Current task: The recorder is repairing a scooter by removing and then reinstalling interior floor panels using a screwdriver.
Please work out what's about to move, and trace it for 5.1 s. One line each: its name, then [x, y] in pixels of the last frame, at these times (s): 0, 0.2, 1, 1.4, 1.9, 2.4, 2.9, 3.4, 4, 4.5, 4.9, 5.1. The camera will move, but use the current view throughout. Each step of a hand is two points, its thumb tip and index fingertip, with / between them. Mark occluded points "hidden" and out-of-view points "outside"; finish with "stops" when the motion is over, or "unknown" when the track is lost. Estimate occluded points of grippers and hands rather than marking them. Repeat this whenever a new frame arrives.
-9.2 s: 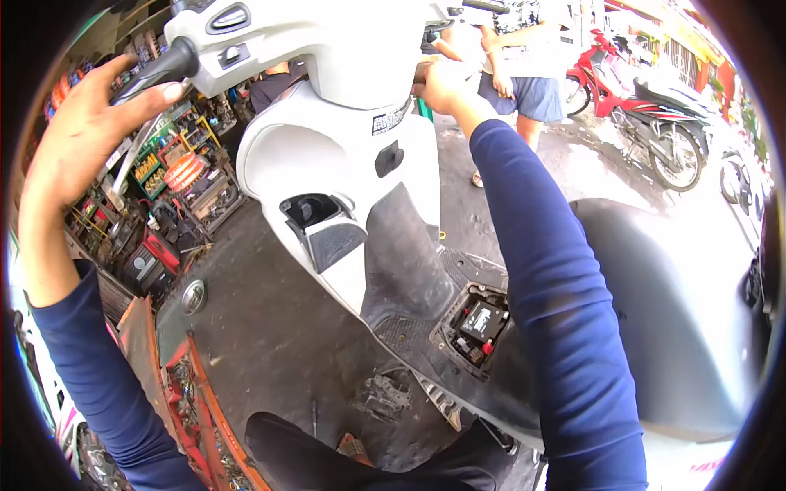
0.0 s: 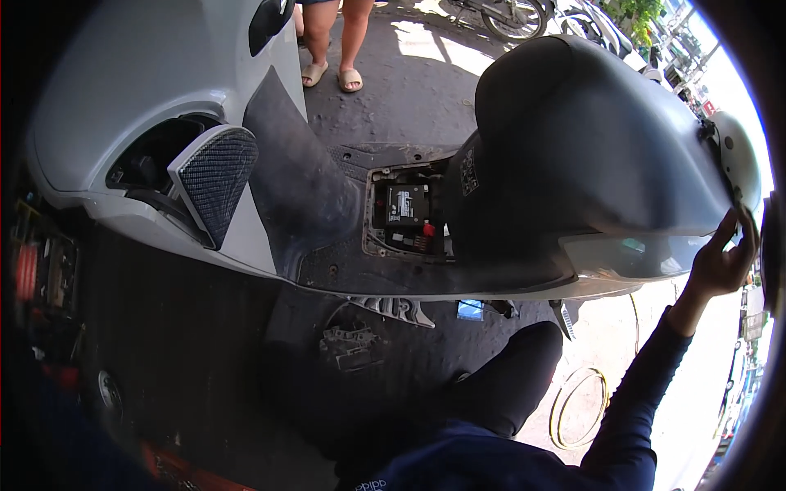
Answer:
blue card in clear plastic sleeve: [470, 309] [470, 309] [436, 338] [405, 316] [387, 326] [375, 320] [387, 321] [390, 326] [348, 312] [407, 252] [419, 202] [417, 203]
right hand: [734, 210]/[742, 204] [442, 354]/[447, 343] [438, 350]/[436, 350] [414, 331]/[412, 334] [420, 316]/[412, 310] [390, 303]/[386, 300] [409, 312]/[398, 306] [403, 309]/[399, 310] [415, 322]/[417, 319] [429, 248]/[432, 242] [437, 317]/[439, 307] [431, 323]/[412, 329]

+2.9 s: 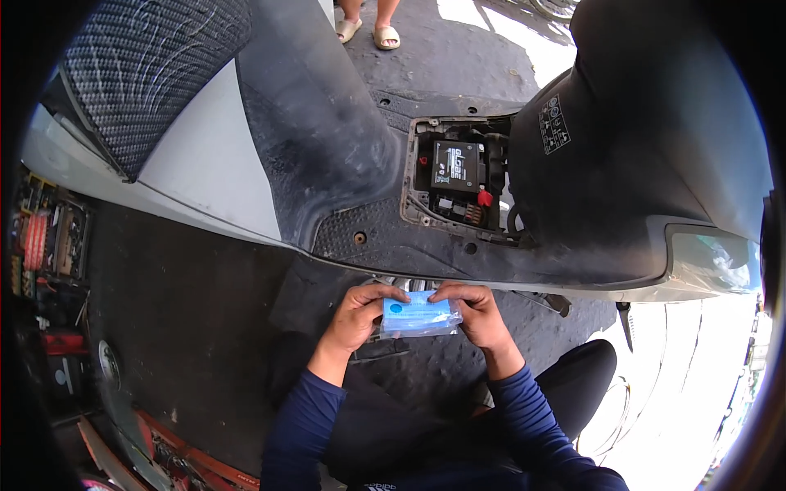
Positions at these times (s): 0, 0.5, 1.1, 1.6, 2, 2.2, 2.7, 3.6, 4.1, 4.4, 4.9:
blue card in clear plastic sleeve: [419, 314] [423, 322] [368, 299] [452, 222] [464, 163] [457, 171] stops
dusty black plastic battery cover: [381, 350] [381, 350] [381, 350] [381, 350] [381, 350] [372, 341] [364, 331] [394, 314] [391, 314] [393, 316] [451, 338]
left hand: [392, 304]/[406, 295] [414, 309]/[415, 300] [347, 274]/[350, 279] [423, 214]/[422, 207] [453, 193]/[454, 175] [441, 319]/[435, 284] [333, 329]/[324, 327] [366, 302]/[372, 304] [367, 295]/[376, 295] [374, 307]/[378, 302] [422, 379]/[407, 294]
right hand: [446, 302]/[433, 294] [441, 299]/[434, 299] [455, 317]/[457, 312] [478, 220]/[481, 212] [481, 310]/[486, 298] [465, 314]/[441, 319] [391, 326]/[404, 316] [401, 345]/[407, 336] [398, 343]/[416, 298] [406, 354]/[407, 325] [477, 308]/[471, 290]

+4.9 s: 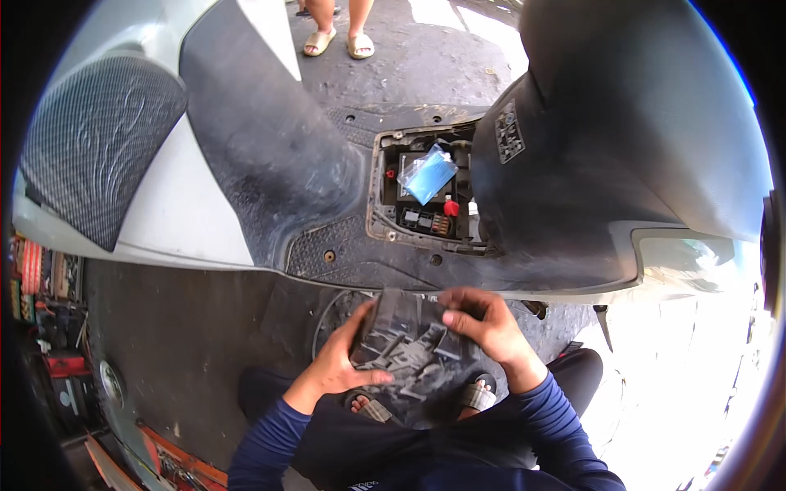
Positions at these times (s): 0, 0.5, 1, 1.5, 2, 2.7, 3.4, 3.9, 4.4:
dusty black plastic battery cover: [411, 350] [417, 167] [410, 155] [410, 110] [419, 118] [422, 119] [419, 124] [411, 125] [410, 130]
left hand: [396, 386]/[380, 305] [391, 148]/[382, 159] [369, 132]/[362, 135] [359, 83]/[357, 89] [365, 87]/[368, 97] [369, 88]/[375, 98] [369, 92]/[372, 100] [367, 92]/[366, 99] [369, 95]/[362, 102]
right hand: [445, 318]/[441, 299] [426, 233]/[459, 197] [446, 222]/[457, 197] [457, 210]/[457, 200] [463, 198]/[466, 185] [460, 207]/[466, 198] [452, 203]/[456, 193] [456, 206]/[453, 194] [451, 209]/[448, 196]

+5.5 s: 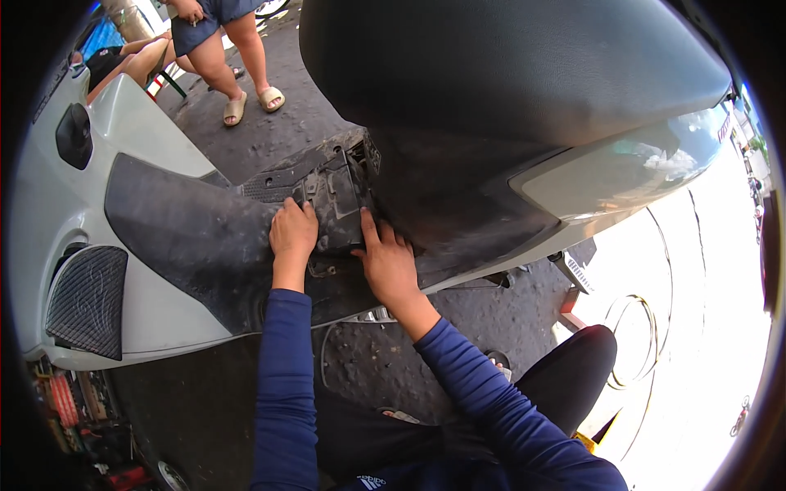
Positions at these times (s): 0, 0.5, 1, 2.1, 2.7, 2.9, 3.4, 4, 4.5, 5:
dusty black plastic battery cover: [332, 203] [339, 204] [343, 212] [341, 210] [349, 211] [345, 210] [342, 225] stops
left hand: [308, 205]/[291, 204] [344, 191]/[317, 173] [362, 205]/[340, 176] [373, 231]/[368, 189] [369, 239]/[354, 198] [358, 234]/[353, 197] [327, 372]/[315, 375] [368, 345]/[365, 346] [379, 340]/[388, 345] [374, 338]/[373, 336]
right hand: [360, 251]/[372, 208] [366, 253]/[375, 214] [362, 265]/[377, 231] [383, 255]/[381, 232] [366, 266]/[372, 242] [362, 266]/[371, 242] [361, 338]/[369, 334] [409, 339]/[415, 334] [388, 369]/[390, 352] [531, 402]/[540, 408]

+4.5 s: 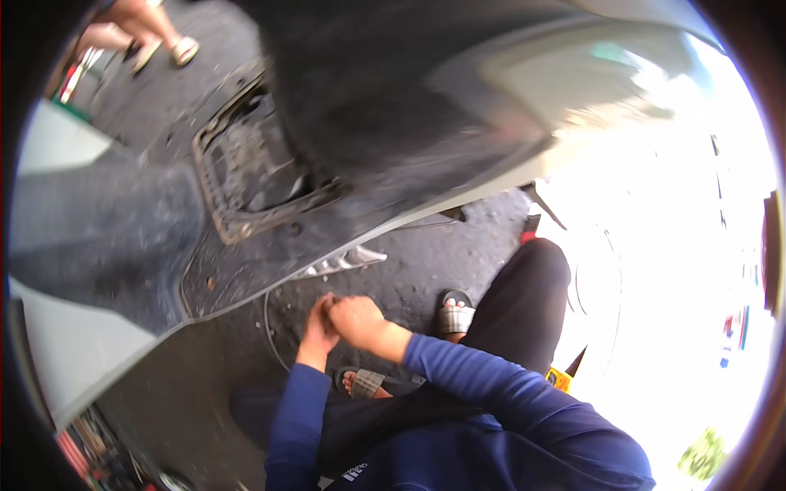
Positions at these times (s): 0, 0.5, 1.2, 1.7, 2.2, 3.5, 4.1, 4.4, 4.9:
black-handled screwdriver: hidden hidden hidden hidden [323, 415] [442, 226] [453, 209] [480, 185] [329, 105]
left hand: [327, 294]/[338, 297] [315, 299]/[314, 296] [237, 242]/[239, 240] [245, 375]/[246, 374] [277, 356]/[293, 351] [226, 185]/[232, 187] [251, 197]/[246, 193] [255, 202]/[247, 198] [247, 198]/[250, 188]
right hand: [340, 327]/[340, 307] [502, 341]/[512, 346] [609, 321]/[598, 315] [525, 187]/[530, 176] [543, 148]/[548, 138] [458, 278]/[426, 228] [380, 222]/[374, 164] [369, 199]/[382, 135] [196, 124]/[213, 97]

